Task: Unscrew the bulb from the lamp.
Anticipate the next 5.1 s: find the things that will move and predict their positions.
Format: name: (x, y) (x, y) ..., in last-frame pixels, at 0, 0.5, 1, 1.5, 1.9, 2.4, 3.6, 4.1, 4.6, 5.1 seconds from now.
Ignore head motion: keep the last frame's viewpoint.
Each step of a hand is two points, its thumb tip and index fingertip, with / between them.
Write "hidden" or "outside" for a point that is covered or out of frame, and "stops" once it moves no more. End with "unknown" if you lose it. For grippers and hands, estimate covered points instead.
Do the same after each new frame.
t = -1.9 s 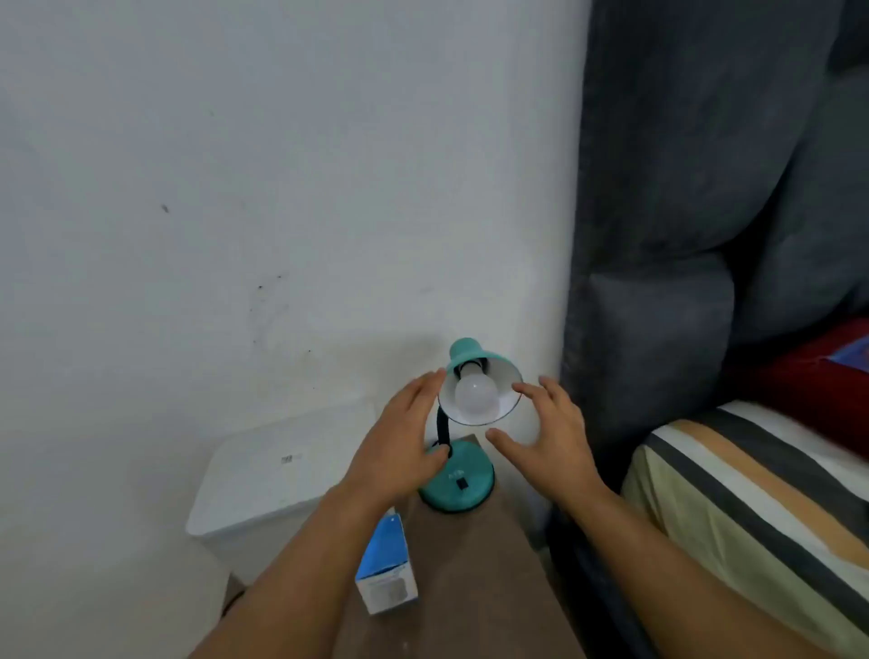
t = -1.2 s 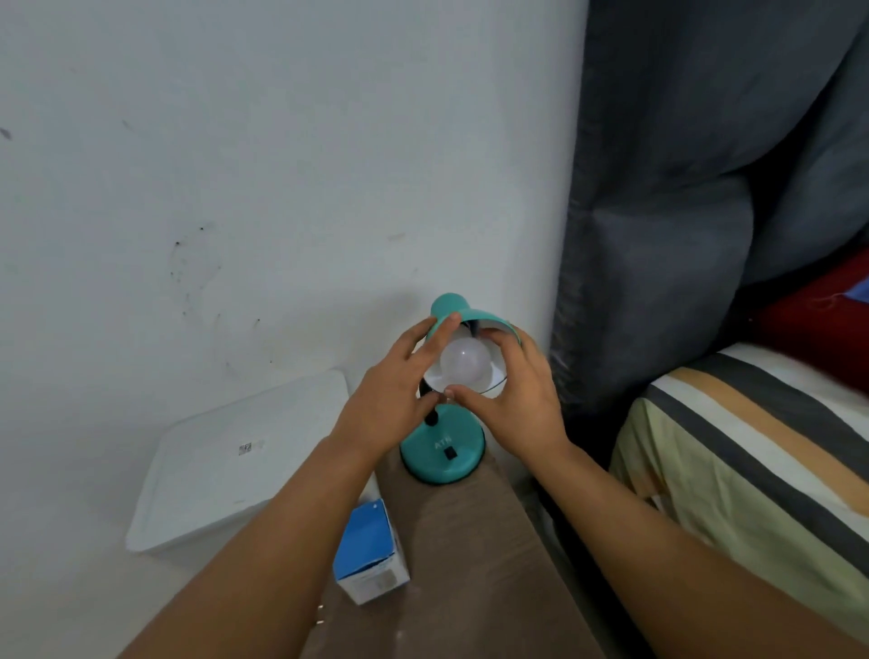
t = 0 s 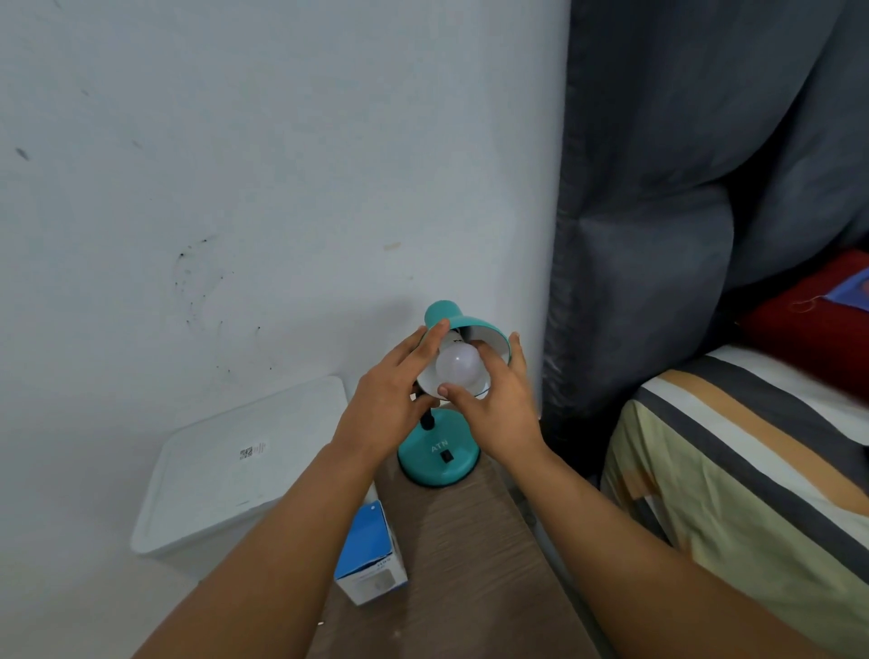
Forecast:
right hand: (440, 383)/(471, 342) (447, 389)/(471, 334) (444, 378)/(470, 343) (427, 373)/(464, 365) (444, 390)/(485, 348) (445, 391)/(485, 341) (446, 386)/(476, 347) (445, 389)/(476, 347) (438, 393)/(479, 345) (433, 375)/(476, 356)

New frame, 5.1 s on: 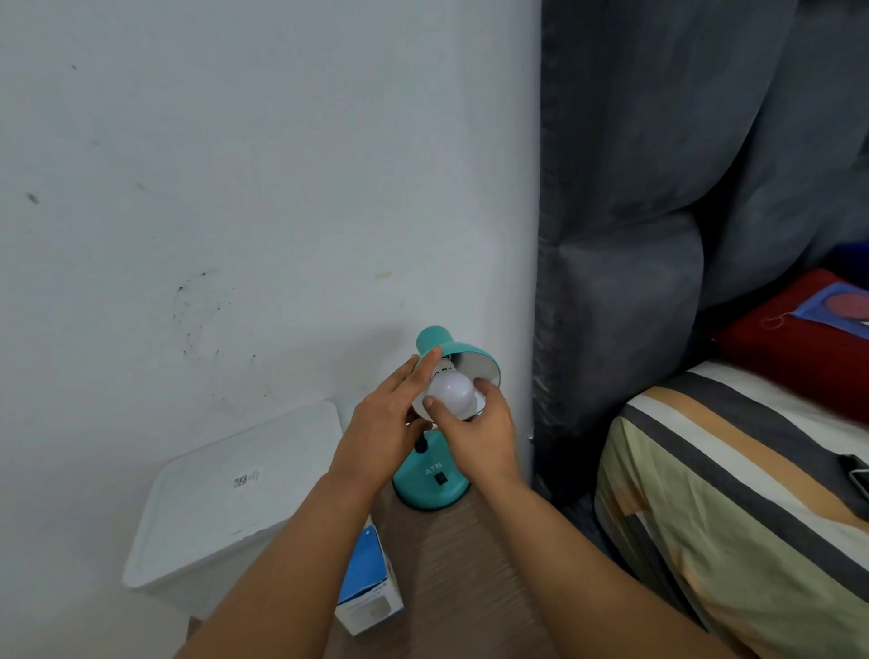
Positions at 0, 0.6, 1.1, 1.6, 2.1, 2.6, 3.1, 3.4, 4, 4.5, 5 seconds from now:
small white light bulb: (451, 390) (453, 391) (452, 392) (449, 393) (449, 393) (451, 391) (452, 394) (453, 393) (462, 393) (496, 423) (491, 561)
left hand: (429, 413)/(435, 345) (430, 415)/(436, 346) (430, 415)/(434, 345) (426, 414)/(435, 346) (426, 414)/(435, 346) (427, 417)/(435, 346) (426, 417)/(434, 349) (426, 415)/(437, 348) (431, 416)/(435, 345) (435, 440)/(417, 366) outside/(399, 611)
right hand: (424, 398)/(466, 377) (428, 405)/(464, 378) (429, 412)/(466, 375) (422, 404)/(460, 381) (423, 403)/(456, 390) (437, 404)/(454, 389) (430, 409)/(462, 380) (427, 408)/(463, 388) (445, 414)/(473, 370) (474, 445)/(513, 403) (473, 590)/(503, 537)

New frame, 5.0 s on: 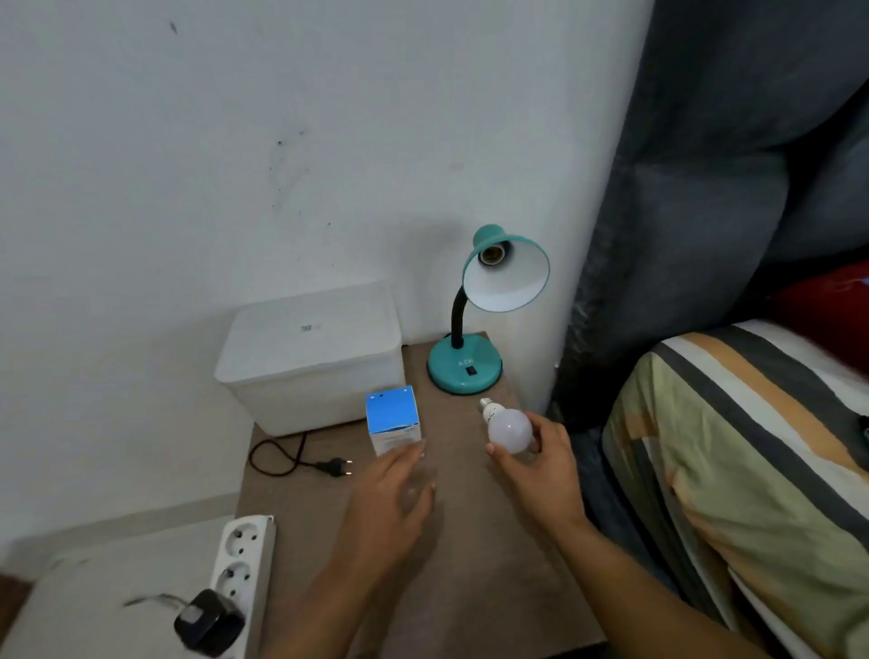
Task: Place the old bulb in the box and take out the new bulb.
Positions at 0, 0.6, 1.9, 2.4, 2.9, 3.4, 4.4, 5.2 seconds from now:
small white light bulb: (508, 428) (457, 421) (441, 430) stops
left hand: (432, 485)/(426, 445) (409, 484)/(368, 447) (422, 425)/(373, 401) (422, 427)/(373, 406) (412, 433)/(365, 398) (401, 432)/(361, 384) (402, 435)/(359, 360) (393, 428)/(370, 373)
right hand: (488, 446)/(521, 414) (443, 437)/(468, 410) (421, 409)/(413, 387) (412, 418)/(411, 386) (414, 392)/(413, 374) (411, 376)/(411, 367) (385, 419)/(396, 402) (382, 419)/(392, 409)

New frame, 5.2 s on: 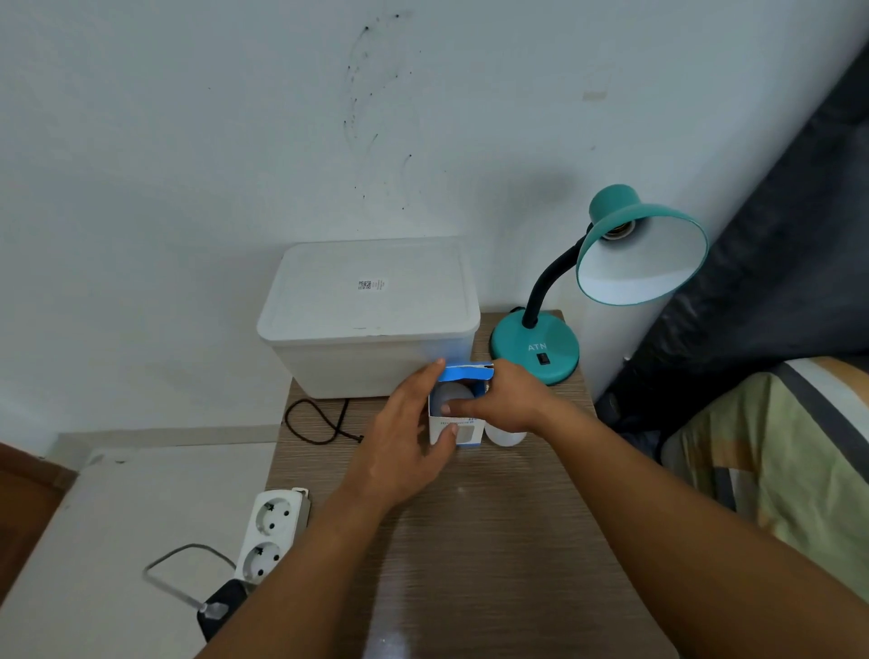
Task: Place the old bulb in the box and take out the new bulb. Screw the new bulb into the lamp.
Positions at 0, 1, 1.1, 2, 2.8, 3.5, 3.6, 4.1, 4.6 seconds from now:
white light bulb: (454, 399) (511, 393) (530, 402) (570, 441) (629, 272) (634, 263) (635, 260) (633, 261) (642, 255)
blue and white bulb box: (458, 409) (459, 403) (460, 405) (460, 407) (483, 413) stops
left hand: (456, 423)/(440, 357) (460, 420)/(432, 339) (455, 422)/(437, 352) (446, 437)/(442, 399) (580, 310)/(608, 207) (587, 289)/(635, 201) (588, 288)/(634, 201) (584, 291)/(640, 202) (581, 293)/(640, 203)
right hand: (442, 407)/(452, 394) (518, 405)/(516, 363) (541, 417)/(538, 370) (574, 468)/(582, 413) (618, 297)/(640, 250) (611, 294)/(649, 244) (608, 279)/(650, 244) (619, 265)/(650, 250) (617, 261)/(655, 246)

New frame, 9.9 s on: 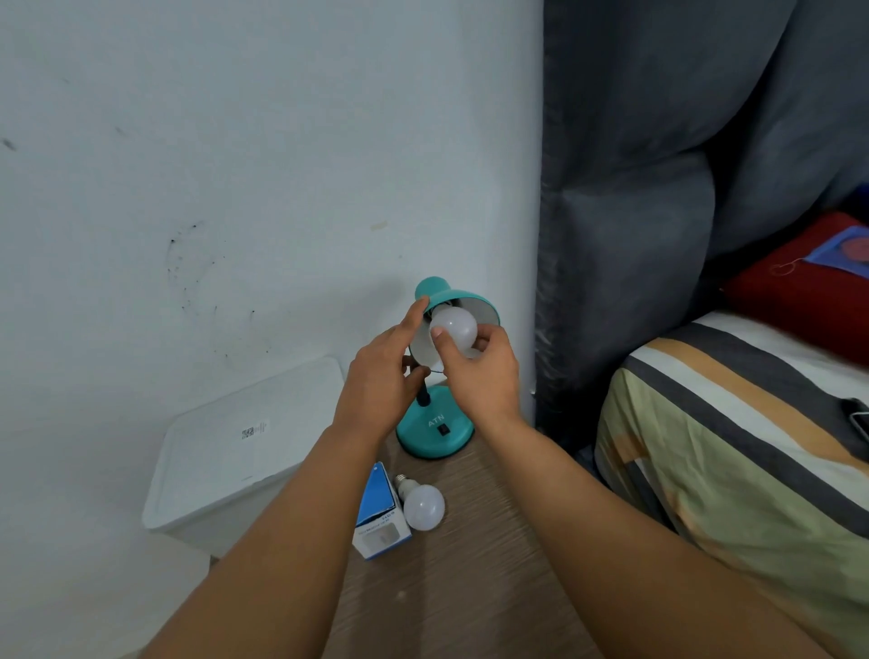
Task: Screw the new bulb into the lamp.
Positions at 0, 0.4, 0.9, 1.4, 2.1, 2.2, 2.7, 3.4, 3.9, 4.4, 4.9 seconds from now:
left hand: (425, 368)/(421, 296) (425, 368)/(421, 297) (423, 369)/(420, 296) (424, 365)/(420, 297) (436, 362)/(442, 286) (439, 359)/(443, 285) (439, 362)/(442, 288) (438, 361)/(441, 288) (439, 362)/(440, 289) (436, 363)/(439, 289) (455, 374)/(447, 287)
right hand: (438, 327)/(468, 323) (428, 329)/(461, 326) (430, 331)/(469, 323) (444, 322)/(465, 320) (435, 337)/(464, 301) (438, 336)/(467, 302) (434, 345)/(465, 300) (446, 324)/(480, 324) (442, 328)/(477, 330) (447, 323)/(486, 314) (440, 336)/(478, 303)

